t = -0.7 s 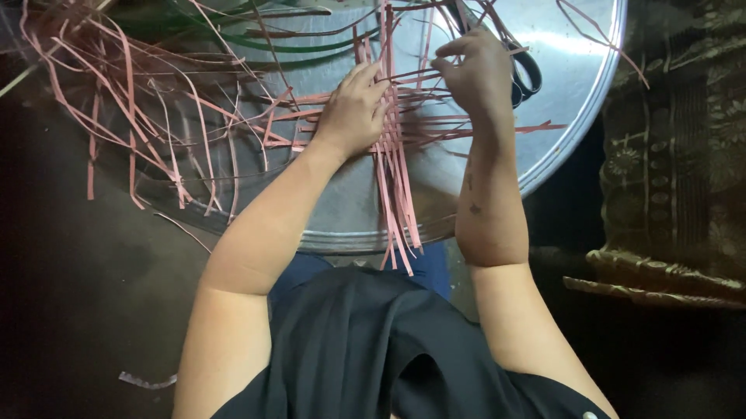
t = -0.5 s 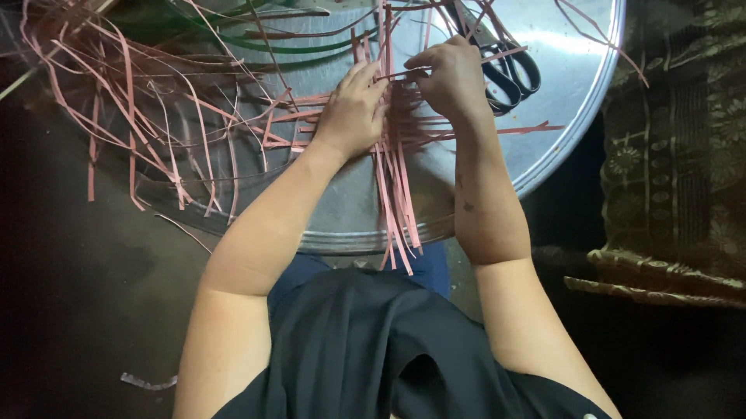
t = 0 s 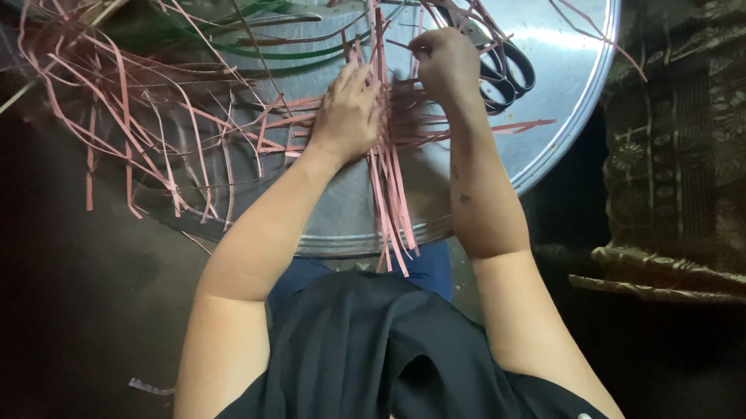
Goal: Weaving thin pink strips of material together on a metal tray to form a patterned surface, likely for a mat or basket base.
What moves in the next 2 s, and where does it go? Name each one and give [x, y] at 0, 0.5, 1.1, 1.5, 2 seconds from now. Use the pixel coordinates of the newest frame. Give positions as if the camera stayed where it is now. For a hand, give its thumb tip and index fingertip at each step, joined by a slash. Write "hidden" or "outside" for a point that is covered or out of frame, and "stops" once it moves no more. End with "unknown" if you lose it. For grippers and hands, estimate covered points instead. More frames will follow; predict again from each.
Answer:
left hand: [378, 107]/[379, 83] [380, 108]/[376, 75] [379, 107]/[374, 71] [380, 107]/[374, 67] [377, 109]/[377, 73]
right hand: [420, 49]/[411, 46] [413, 61]/[394, 61] [407, 66]/[399, 66] [411, 64]/[403, 65] [403, 61]/[392, 61]

